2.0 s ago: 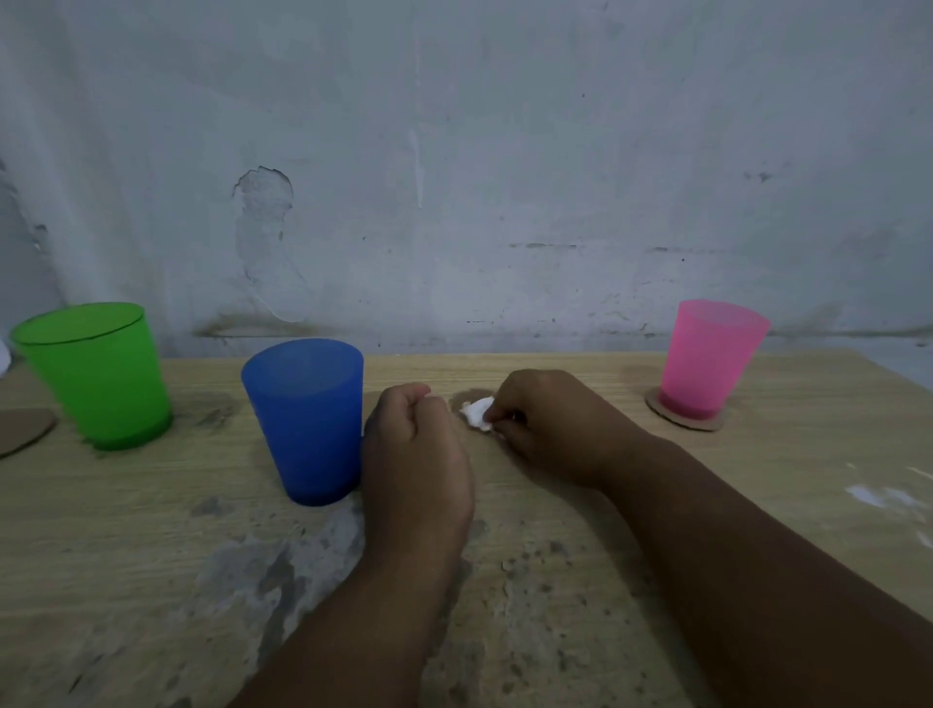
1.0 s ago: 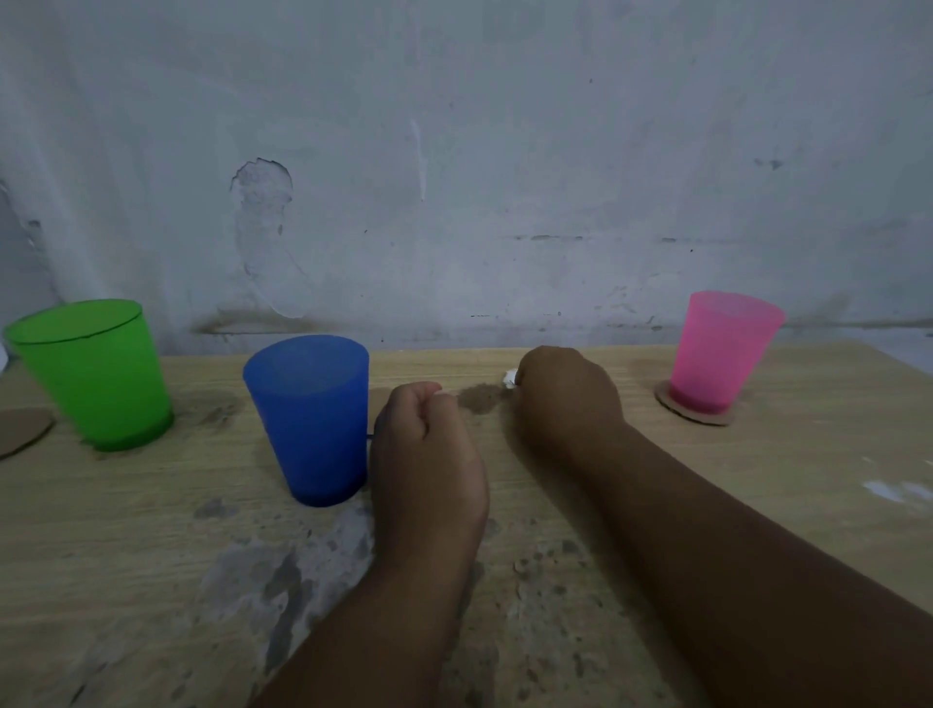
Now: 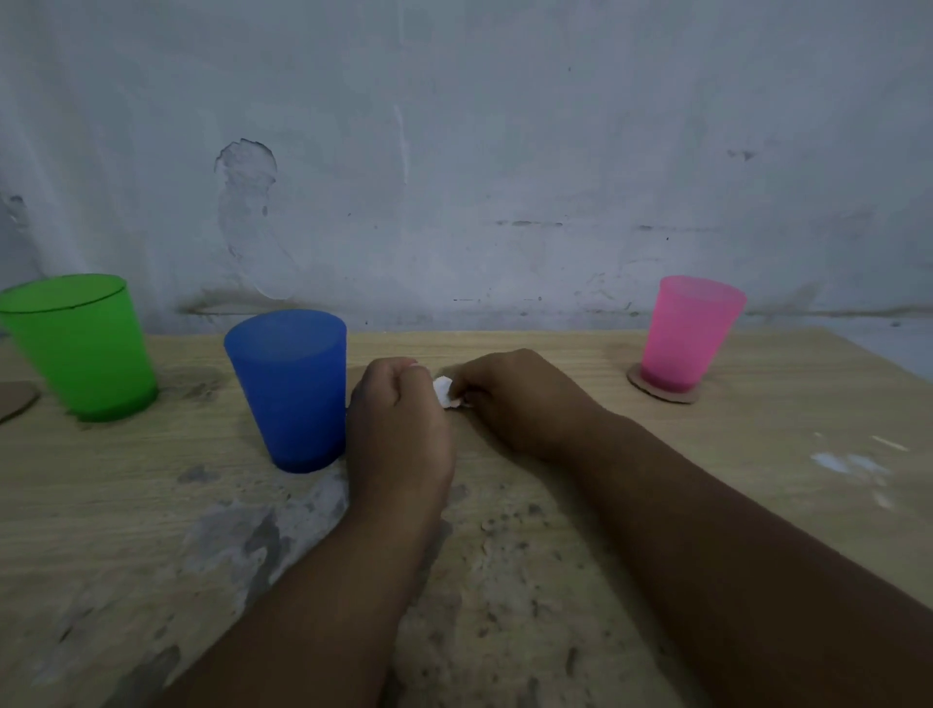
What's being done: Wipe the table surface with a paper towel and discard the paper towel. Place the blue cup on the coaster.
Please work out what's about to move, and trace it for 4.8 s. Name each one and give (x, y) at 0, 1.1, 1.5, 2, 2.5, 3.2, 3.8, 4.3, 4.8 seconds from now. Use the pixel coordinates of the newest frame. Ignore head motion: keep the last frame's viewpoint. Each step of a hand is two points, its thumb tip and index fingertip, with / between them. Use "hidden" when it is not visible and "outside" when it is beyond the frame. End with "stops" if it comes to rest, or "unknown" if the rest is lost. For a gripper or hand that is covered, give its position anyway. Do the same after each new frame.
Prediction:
small crumpled white paper towel: (445, 391) outside hidden hidden hidden hidden hidden hidden hidden
blue plastic cup: (293, 388) (293, 388) (293, 388) (293, 388) (293, 388) (293, 388) (300, 382) (328, 381) (377, 390)
round cardboard coaster: hidden hidden hidden hidden (372, 391) (372, 391) (374, 392) (453, 381) (451, 386)
left hand: (409, 363)/(430, 358) outside outside outside outside (303, 405)/(274, 431) (348, 410)/(278, 362) (369, 416)/(306, 362) (401, 424)/(362, 362)
right hand: (474, 397)/(449, 397) outside outside unknown

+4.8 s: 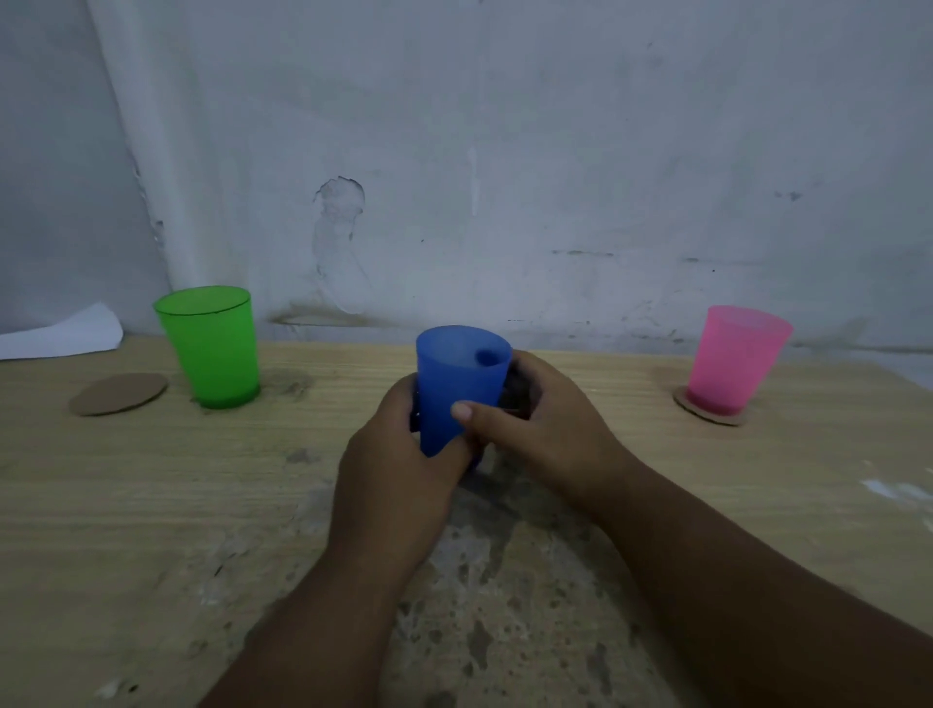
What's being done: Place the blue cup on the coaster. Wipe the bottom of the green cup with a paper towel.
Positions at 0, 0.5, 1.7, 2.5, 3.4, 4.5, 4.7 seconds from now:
blue plastic cup: (461, 390) (530, 339) (520, 344) stops
white paper towel sheet: (68, 336) (68, 336) (68, 336) (68, 336) outside (310, 403) (327, 372)
left hand: (479, 420)/(445, 366) (508, 462)/(438, 402) (371, 418)/(358, 392) outside outside (239, 398)/(265, 369) (163, 392)/(171, 352)
right hand: (455, 407)/(471, 354) (513, 327)/(548, 308) (423, 361)/(431, 345) outside outside (286, 400)/(287, 398) (302, 362)/(310, 359)

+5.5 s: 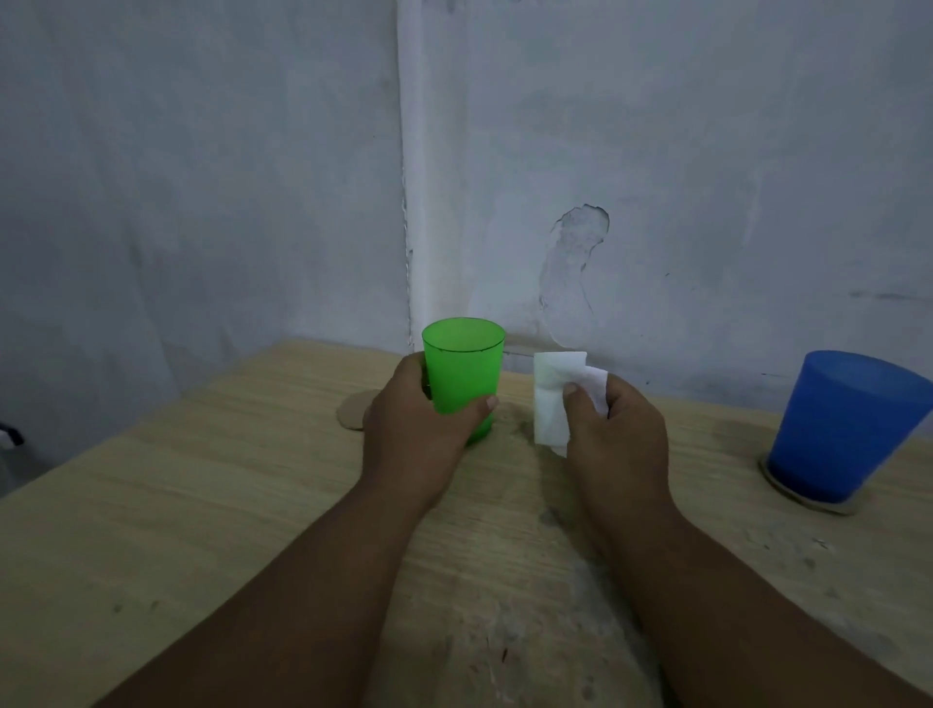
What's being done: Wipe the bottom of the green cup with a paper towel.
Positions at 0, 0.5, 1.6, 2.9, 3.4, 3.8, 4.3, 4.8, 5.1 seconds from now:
white paper towel sheet: (564, 397) (545, 409) (523, 437) (537, 414) (551, 410) (542, 416) (532, 422) (535, 445) (543, 418)
green plastic cup: (464, 374) (492, 359) (476, 352) (482, 343) (489, 349) stops
left hand: (497, 398)/(455, 362) (521, 389)/(488, 345) (511, 374)/(460, 342) (506, 376)/(481, 337) (510, 384)/(486, 339) (516, 390)/(491, 337) (511, 378)/(480, 331) stops
right hand: (579, 385)/(559, 387) (553, 397)/(531, 378) (534, 417)/(514, 412) (557, 425)/(517, 419) (564, 405)/(540, 387) (586, 375)/(522, 386) (531, 411)/(517, 405) (568, 439)/(529, 422) (536, 425)/(551, 380)

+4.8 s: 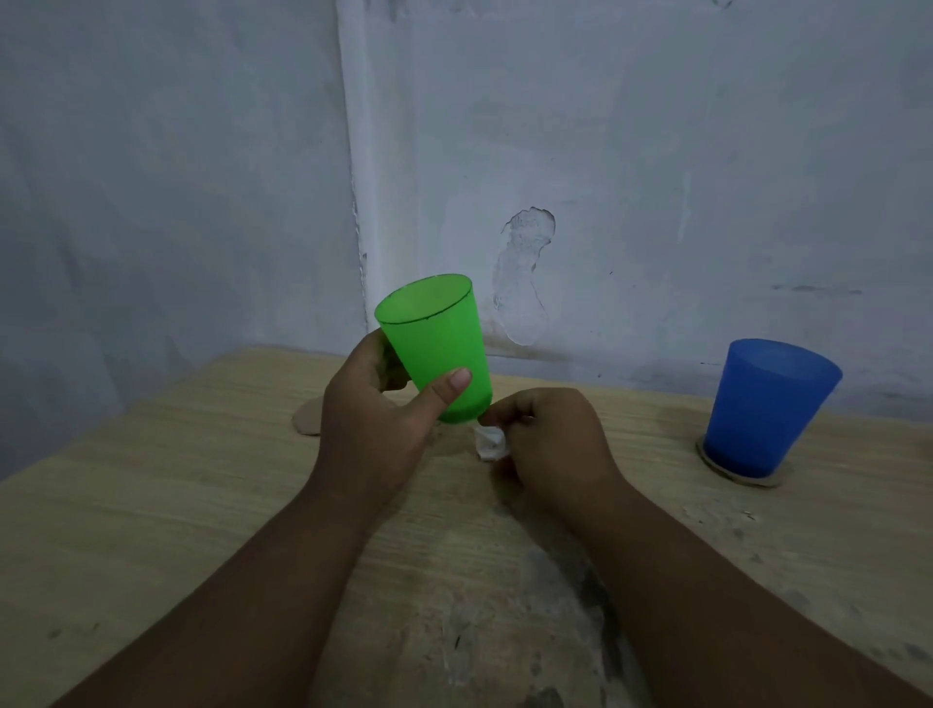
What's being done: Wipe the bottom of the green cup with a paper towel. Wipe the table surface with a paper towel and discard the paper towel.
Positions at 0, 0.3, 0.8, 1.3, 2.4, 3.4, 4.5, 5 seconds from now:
white paper towel sheet: (491, 441) (499, 414) (490, 409) (447, 435) (473, 430) (378, 466) (479, 459) (460, 388)
green plastic cup: (439, 347) (440, 352) (433, 342) (421, 340) (447, 344) (252, 410) (216, 442) (216, 442)
left hand: (465, 372)/(430, 332) (464, 377)/(430, 335) (462, 373)/(422, 333) (450, 369)/(405, 330) (469, 375)/(439, 335) (283, 441)/(237, 390) (410, 475)/(404, 438) (376, 456)/(373, 434)
right hand: (521, 433)/(483, 419) (490, 421)/(503, 377) (492, 398)/(473, 391) (453, 415)/(433, 433) (485, 432)/(451, 416) (413, 438)/(378, 452) (470, 429)/(457, 428) (477, 387)/(466, 369)

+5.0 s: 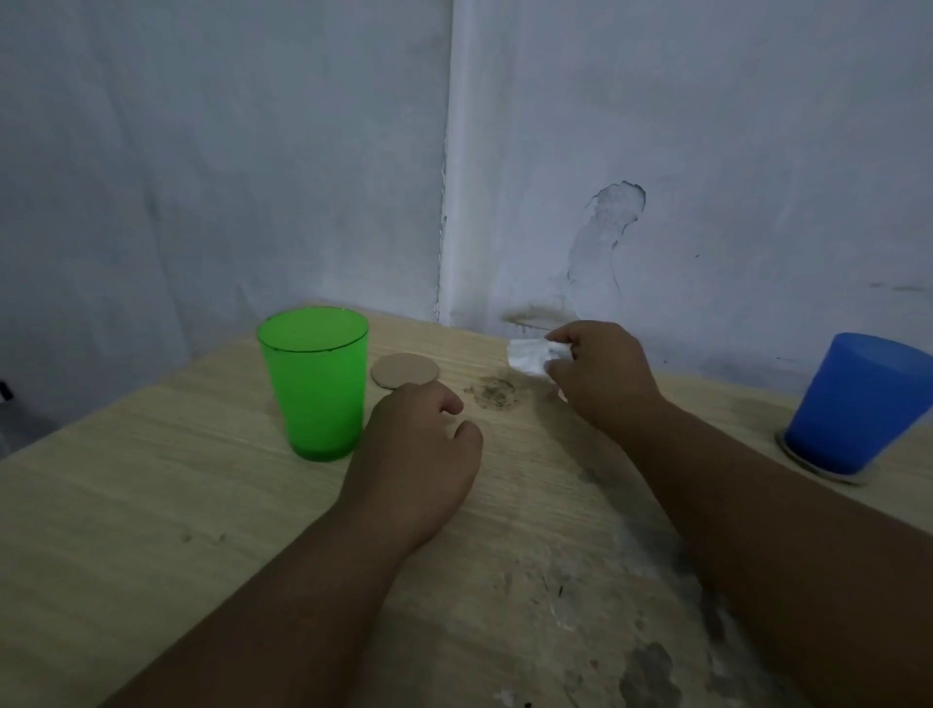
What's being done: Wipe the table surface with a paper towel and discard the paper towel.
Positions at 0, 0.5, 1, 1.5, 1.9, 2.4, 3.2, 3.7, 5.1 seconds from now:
white paper towel sheet: (536, 358) (488, 367) (477, 392) (459, 386) (493, 386) (497, 383) (508, 398) (504, 378) (507, 378)
left hand: (466, 412)/(459, 391) (467, 412)/(460, 393) (471, 415)/(461, 394) (471, 414)/(461, 392) (473, 415)/(461, 396) (474, 415)/(463, 395) (498, 442)/(454, 415) (493, 472)/(444, 399) (494, 474)/(445, 398)
right hand: (556, 358)/(544, 339) (510, 376)/(495, 371) (506, 380)/(483, 384) (492, 380)/(465, 379) (531, 376)/(499, 380) (523, 392)/(524, 406) (529, 388)/(506, 392) (510, 370)/(532, 407) (521, 375)/(502, 367)

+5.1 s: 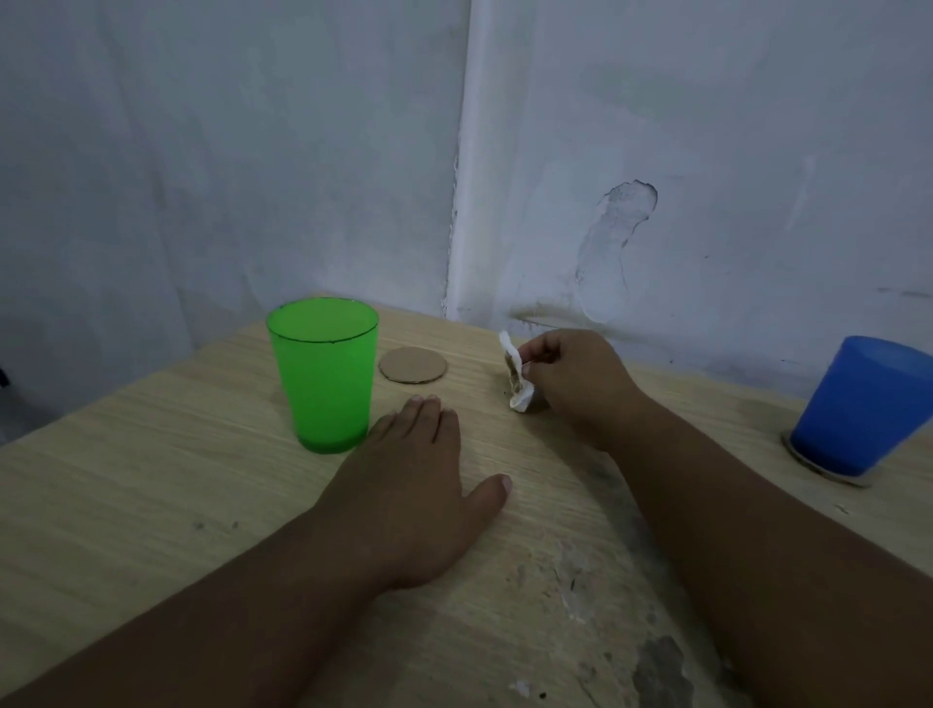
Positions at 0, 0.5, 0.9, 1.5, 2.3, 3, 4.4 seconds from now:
white paper towel sheet: (516, 374) (524, 397) (514, 362) (506, 375) (525, 369) (557, 355) (487, 376)
right hand: (530, 371)/(512, 363) (524, 409)/(518, 400) (532, 362)/(518, 367) (527, 377)/(511, 368) (553, 371)/(523, 362) (573, 352)/(553, 347) (513, 373)/(490, 369)

